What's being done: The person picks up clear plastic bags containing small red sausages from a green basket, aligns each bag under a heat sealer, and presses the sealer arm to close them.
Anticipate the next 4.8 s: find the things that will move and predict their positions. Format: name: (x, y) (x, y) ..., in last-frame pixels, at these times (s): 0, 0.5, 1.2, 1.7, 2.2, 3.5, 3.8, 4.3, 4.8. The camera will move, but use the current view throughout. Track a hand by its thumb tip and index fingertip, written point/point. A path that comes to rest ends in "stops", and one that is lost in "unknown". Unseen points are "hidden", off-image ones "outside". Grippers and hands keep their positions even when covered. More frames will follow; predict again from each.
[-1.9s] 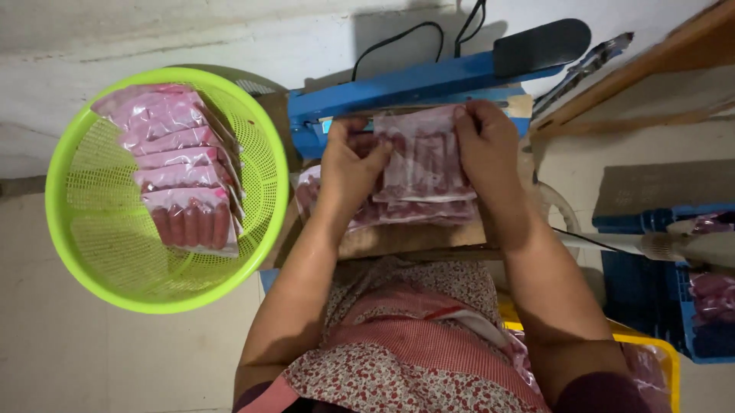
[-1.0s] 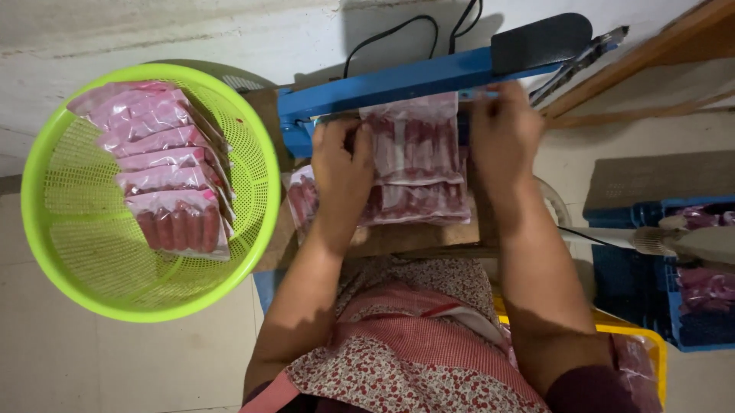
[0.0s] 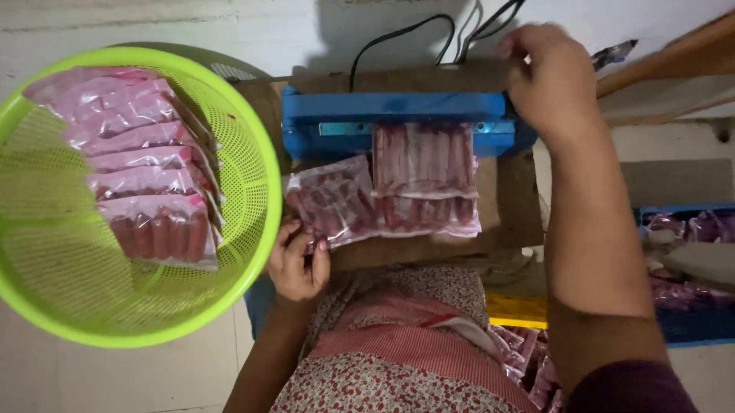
blue heat sealer arm with black handle: (436, 106) (426, 111) (430, 104) (443, 99) (461, 87) stops
clear bag of red sausages: (423, 157) (423, 157) (423, 157) (423, 157) (423, 157) (293, 254) (312, 251) stops
clear bag of red sausages: (161, 231) (161, 231) (161, 231) (161, 231) (161, 231) (161, 231) (168, 231) (153, 234) (244, 262)
left hand: (320, 243)/(310, 233) (329, 249)/(319, 235) (326, 246)/(314, 230) (323, 243)/(315, 230) (326, 238)/(317, 230) (121, 251)/(73, 234) (147, 234)/(104, 209) (140, 246)/(125, 237) (229, 267)/(205, 268)
right hand: (517, 66)/(505, 45) (528, 76)/(501, 74) (535, 60)/(518, 47) (573, 72)/(568, 59) (505, 142)/(542, 115) (344, 216)/(351, 164) (365, 236)/(380, 187) (325, 245)/(323, 202) (287, 264)/(249, 235)

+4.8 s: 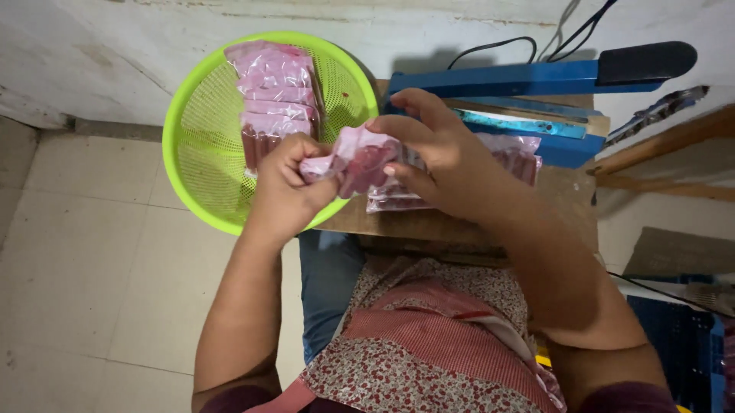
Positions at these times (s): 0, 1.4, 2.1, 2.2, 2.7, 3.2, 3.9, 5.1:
blue heat sealer arm with black handle: (542, 78) (542, 78) (542, 78) (542, 78) (542, 78) (542, 78) (542, 78) (510, 104)
clear bag of red sausages: (358, 161) (471, 189) (490, 191) (491, 192) (495, 202) (483, 148) (489, 138) (494, 133)
left hand: (337, 176)/(323, 168) (419, 150)/(428, 147) (467, 193)/(472, 167) (468, 196)/(471, 172) (457, 186)/(452, 179) (441, 117)/(434, 109) (457, 118)/(447, 116) (412, 223)/(414, 213)
right hand: (390, 166)/(374, 130) (527, 159)/(524, 153) (546, 165)/(538, 165) (544, 167)/(536, 167) (555, 169)/(546, 173) (535, 114)/(529, 116) (527, 109)/(534, 116) (593, 65)/(598, 53)

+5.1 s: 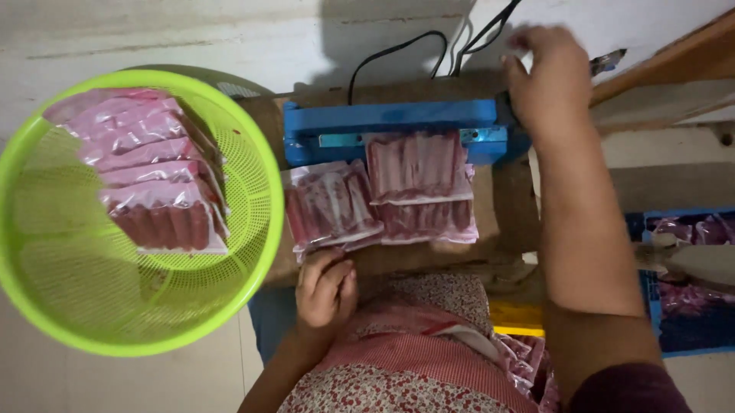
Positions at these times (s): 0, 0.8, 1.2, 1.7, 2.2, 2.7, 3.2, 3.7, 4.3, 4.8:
blue heat sealer arm with black handle: (431, 115) (430, 113) (433, 112) (451, 97) stops
clear bag of red sausages: (418, 168) (418, 168) (418, 168) (418, 168) (410, 160) (360, 197) (322, 215) (324, 198) stops
clear bag of red sausages: (167, 218) (167, 218) (167, 218) (167, 218) (167, 218) (167, 218) (167, 218) (176, 225) (288, 234) (343, 240)
left hand: (350, 272)/(349, 262) (328, 313)/(325, 296) (320, 305)/(316, 294) (320, 302)/(316, 290) (320, 301)/(317, 289) (315, 315)/(312, 308) (130, 234)/(80, 212) (156, 239)/(150, 224) (277, 250)/(242, 227) (310, 215)/(297, 222)
right hand: (512, 56)/(515, 41) (521, 50)/(517, 37) (536, 69)/(540, 61) (474, 145)/(507, 118) (432, 150)/(467, 116) (382, 196)/(419, 141) (341, 243)/(330, 208) (333, 262)/(324, 231) (316, 219)/(312, 198) (398, 203)/(416, 155)

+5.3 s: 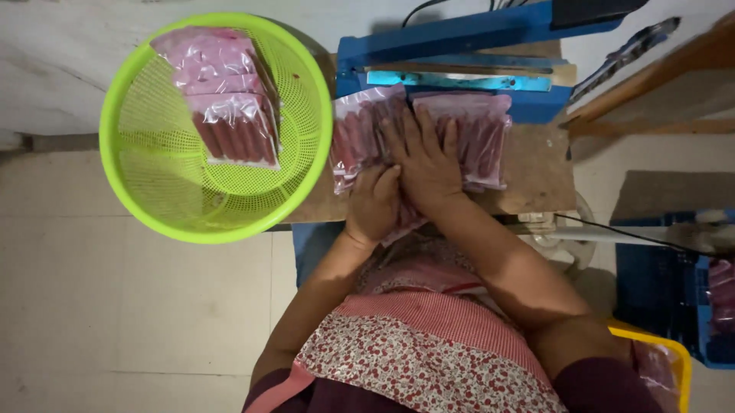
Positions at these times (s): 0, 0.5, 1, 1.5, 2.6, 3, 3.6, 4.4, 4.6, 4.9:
clear bag of red sausages: (404, 216) (408, 208) (401, 205) (423, 185) (421, 202) (428, 193) (438, 122) (450, 106) stops
left hand: (393, 182)/(397, 166) (398, 178)/(401, 167) (446, 249)/(453, 246) (411, 231)/(353, 157) (389, 187)/(376, 190) (400, 187)/(390, 167) (393, 78)/(397, 90) (418, 92)/(405, 86) (416, 91)/(401, 90) (412, 90)/(401, 88)
right hand: (397, 151)/(384, 121) (415, 216)/(422, 188) (412, 248)/(403, 205) (415, 215)/(423, 182) (469, 177)/(453, 173) (482, 168)/(470, 169) (482, 88)/(480, 90) (487, 67)/(501, 90) (492, 68)/(509, 86) (511, 86)/(521, 74)

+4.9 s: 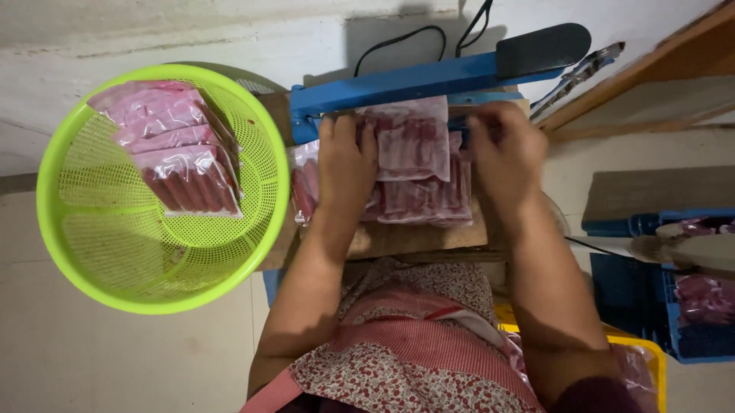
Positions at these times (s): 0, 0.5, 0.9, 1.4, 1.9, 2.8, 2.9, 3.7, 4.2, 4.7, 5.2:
blue heat sealer arm with black handle: (446, 75) (444, 75) (428, 98) (426, 102) (436, 94) (442, 74) stops
clear bag of red sausages: (408, 139) (399, 141) (399, 141) (399, 141) (399, 141) (399, 141) (399, 141) (335, 179) (306, 199) (317, 174) (317, 174)
clear bag of red sausages: (188, 180) (188, 180) (188, 180) (188, 180) (188, 180) (191, 176) (195, 176) (169, 167) (234, 176) (360, 191) (397, 205)
left hand: (369, 129)/(358, 127) (375, 211)/(371, 203) (372, 229)/(369, 224) (384, 251)/(379, 239) (212, 222)/(201, 203) (183, 185)/(165, 186) (189, 188)/(168, 184) (162, 188)/(143, 175) (232, 205)/(210, 181) (318, 176)/(311, 173) (350, 172)/(351, 170)
right hand: (466, 122)/(473, 111) outside (513, 47)/(513, 35) (515, 55)/(507, 42) (526, 39)/(527, 33) (469, 120)/(506, 101) (434, 130)/(463, 111) (361, 167)/(372, 126) (315, 186)/(328, 135) (404, 152)/(399, 143) (441, 179)/(445, 174)

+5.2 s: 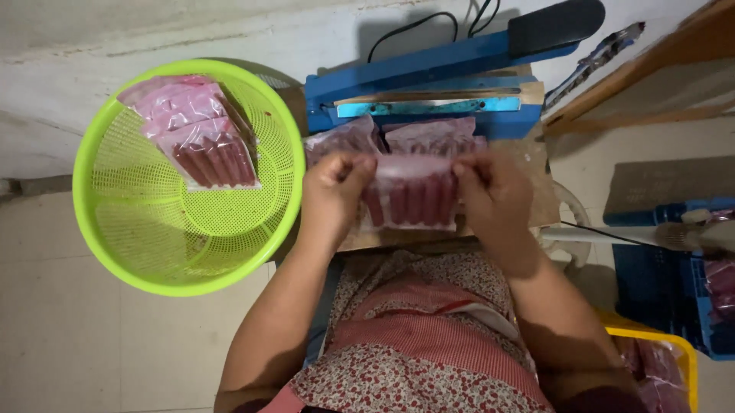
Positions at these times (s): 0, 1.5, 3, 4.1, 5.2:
blue heat sealer arm with black handle: (459, 59) (459, 59) (438, 85) (457, 50) (457, 50)
clear bag of red sausages: (413, 192) (420, 129) (420, 129) (418, 116) (523, 173)
left hand: (367, 159)/(368, 158) (391, 195)/(389, 198) (406, 293)/(407, 284) (399, 302)/(400, 292) (217, 201)/(217, 216)
right hand: (458, 163)/(462, 158) outside (534, 29)/(530, 27) (434, 116)/(467, 87) (531, 181)/(565, 159)

